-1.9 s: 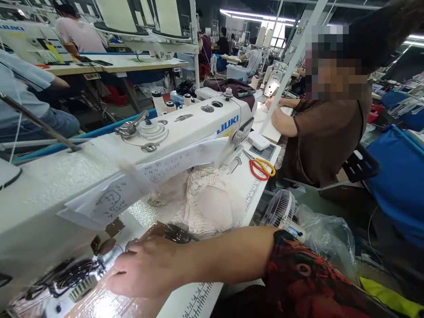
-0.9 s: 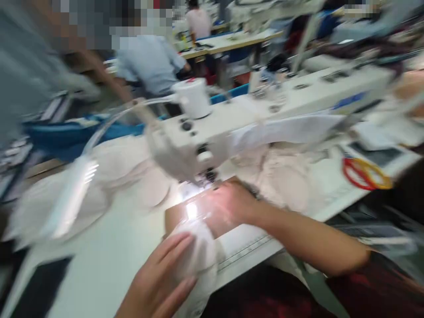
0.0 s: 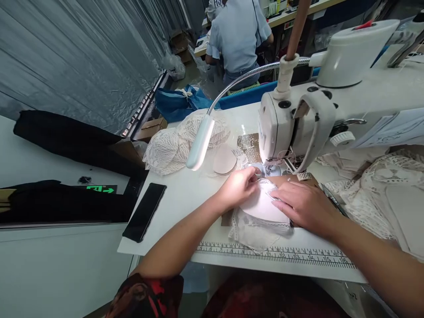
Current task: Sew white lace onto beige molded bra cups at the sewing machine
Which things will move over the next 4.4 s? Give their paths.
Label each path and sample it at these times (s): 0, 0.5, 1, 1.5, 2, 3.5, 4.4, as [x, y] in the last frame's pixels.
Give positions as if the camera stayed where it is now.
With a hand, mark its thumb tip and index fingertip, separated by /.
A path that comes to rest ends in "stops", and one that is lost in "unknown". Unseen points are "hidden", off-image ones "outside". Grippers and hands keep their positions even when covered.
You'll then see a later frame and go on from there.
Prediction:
beige bra cup with white lace: [263, 210] [264, 210] [259, 204] [256, 202] [254, 202] [252, 187] [247, 176]
left hand: [256, 186]/[262, 179] [267, 194]/[269, 184] [263, 190]/[265, 181] [268, 201]/[269, 188] [265, 201]/[268, 186] [258, 187]/[268, 180] [262, 198]/[264, 187]
right hand: [278, 198]/[274, 197] [278, 192]/[270, 183] [276, 187]/[271, 178] [284, 183]/[274, 179] [284, 192]/[270, 186] [279, 187]/[267, 181] [284, 189]/[268, 179]

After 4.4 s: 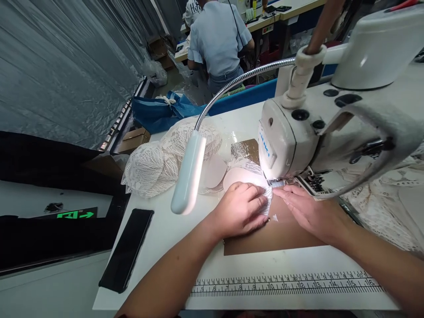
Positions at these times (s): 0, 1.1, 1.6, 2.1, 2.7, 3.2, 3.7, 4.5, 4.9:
beige bra cup with white lace: [248, 190] [248, 189] [248, 188] [247, 188] [247, 188] [247, 188] [247, 188] [246, 185] [243, 179]
left hand: [269, 218]/[268, 202] [261, 201]/[253, 210] [264, 206]/[267, 201] [267, 208]/[270, 194] [267, 213]/[270, 200] [265, 216]/[273, 206] [266, 220]/[274, 214] [265, 205]/[270, 191] [264, 202]/[271, 193]
right hand: [290, 201]/[271, 191] [287, 209]/[269, 209] [290, 207]/[271, 200] [290, 205]/[272, 196] [295, 216]/[272, 211] [300, 218]/[273, 214] [299, 217]/[274, 210] [296, 216]/[274, 212] [292, 205]/[273, 196]

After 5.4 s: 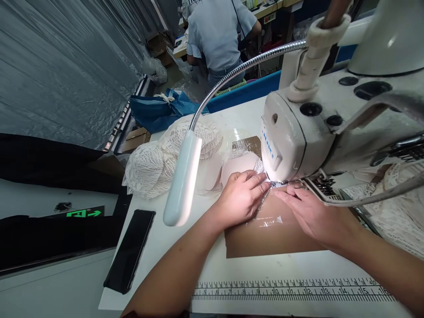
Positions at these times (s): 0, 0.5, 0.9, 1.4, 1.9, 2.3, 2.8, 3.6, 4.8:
beige bra cup with white lace: [242, 174] [246, 190] [259, 204] [257, 200] [249, 193] [243, 176] [240, 178] [269, 250] [277, 267]
black thread snips: hidden hidden hidden hidden hidden [360, 217] [365, 219] [374, 223] [291, 219]
left hand: [265, 196]/[269, 185] [270, 210]/[257, 193] [279, 218]/[277, 203] [277, 217]/[276, 193] [262, 208]/[269, 195] [254, 194]/[260, 181] [249, 189]/[247, 176] [263, 232]/[263, 195] [285, 242]/[286, 236]
right hand: [295, 204]/[277, 193] [301, 203]/[282, 194] [303, 215]/[285, 211] [300, 217]/[283, 211] [297, 214]/[280, 205] [285, 207]/[271, 195] unknown

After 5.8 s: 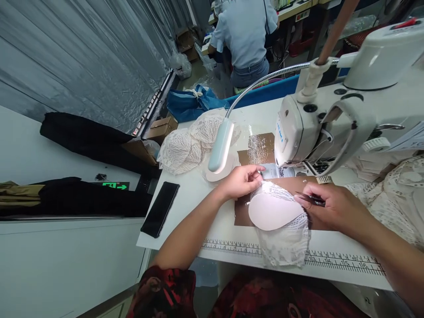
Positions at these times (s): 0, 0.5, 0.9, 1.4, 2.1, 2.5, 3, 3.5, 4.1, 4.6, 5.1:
beige bra cup with white lace: [278, 218] [276, 212] [272, 213] [267, 205] [262, 201] [261, 197] [261, 193] [262, 189] [261, 184] [261, 180] [267, 202]
black thread snips: [311, 200] [293, 203] [290, 201] [289, 199] [291, 204] [289, 200] [289, 202] [290, 203] [289, 202] [289, 200] [302, 193]
left hand: [264, 185]/[267, 172] [268, 177]/[273, 173] [276, 199]/[277, 181] [270, 190]/[276, 179] [279, 193]/[282, 181] [276, 190]/[278, 176] [273, 188]/[281, 181] [272, 185]/[279, 180] [270, 182]/[279, 178] [267, 180]/[276, 175] [274, 198]/[269, 182]
right hand: [293, 199]/[310, 208] [298, 198]/[283, 189] [297, 196]/[283, 183] [293, 193]/[284, 182] [302, 198]/[282, 187] [302, 195]/[283, 183] [301, 195]/[281, 184] [300, 199]/[283, 186] [299, 197]/[283, 185] [300, 197]/[281, 184] [298, 191]/[283, 179]

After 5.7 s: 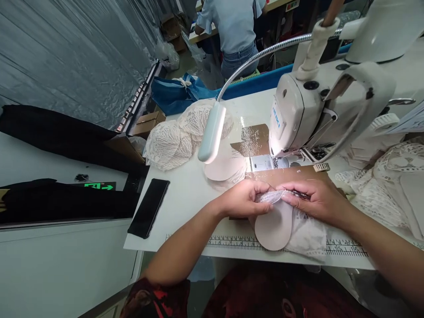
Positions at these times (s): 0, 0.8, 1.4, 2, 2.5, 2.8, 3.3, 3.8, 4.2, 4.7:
beige bra cup with white lace: [284, 223] [277, 212] [274, 217] [274, 217] [277, 218] [274, 215] [275, 214] [276, 213] [279, 215] [279, 211]
black thread snips: [298, 194] [290, 188] [273, 193] [274, 193] [279, 190] [291, 194] [287, 191] stops
left hand: [276, 209]/[278, 204] [265, 197]/[259, 199] [268, 200]/[261, 203] [268, 197]/[265, 202] [269, 199]/[265, 202] [272, 203]/[269, 192] [271, 187]/[276, 188] [271, 186]/[278, 185] [274, 188]/[279, 192] [271, 185]/[277, 185]
right hand: [284, 194]/[276, 188] [291, 197]/[282, 175] [280, 200]/[270, 184] [282, 201]/[271, 183] [283, 196]/[273, 180] [281, 194]/[275, 169] [287, 194]/[276, 175] stops

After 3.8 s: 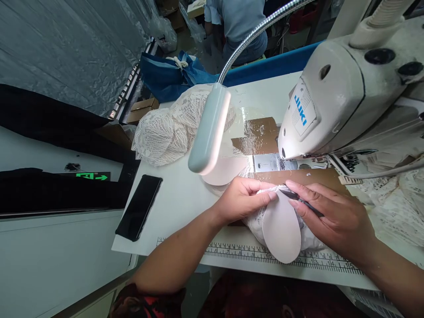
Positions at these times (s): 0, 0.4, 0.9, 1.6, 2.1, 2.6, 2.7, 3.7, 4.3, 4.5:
black thread snips: [299, 200] [297, 200] [298, 197] [296, 195] [296, 194] [297, 199] [298, 197] [298, 197] [307, 199] [309, 200]
left hand: [279, 195]/[286, 192] [282, 197]/[288, 201] [279, 194]/[286, 192] [280, 196]/[287, 190] [280, 194]/[287, 187] [284, 193]/[287, 198] [283, 192]/[285, 197] [282, 196]/[288, 191] [284, 193]/[280, 200] [287, 198]/[283, 203]
right hand: [296, 200]/[287, 180] [296, 201]/[290, 181] [296, 198]/[289, 182] [297, 198]/[290, 182] [297, 198]/[290, 181] [296, 201]/[293, 182] [296, 200]/[292, 181] [297, 199]/[292, 181] [296, 199]/[289, 186] [290, 199]/[289, 194]

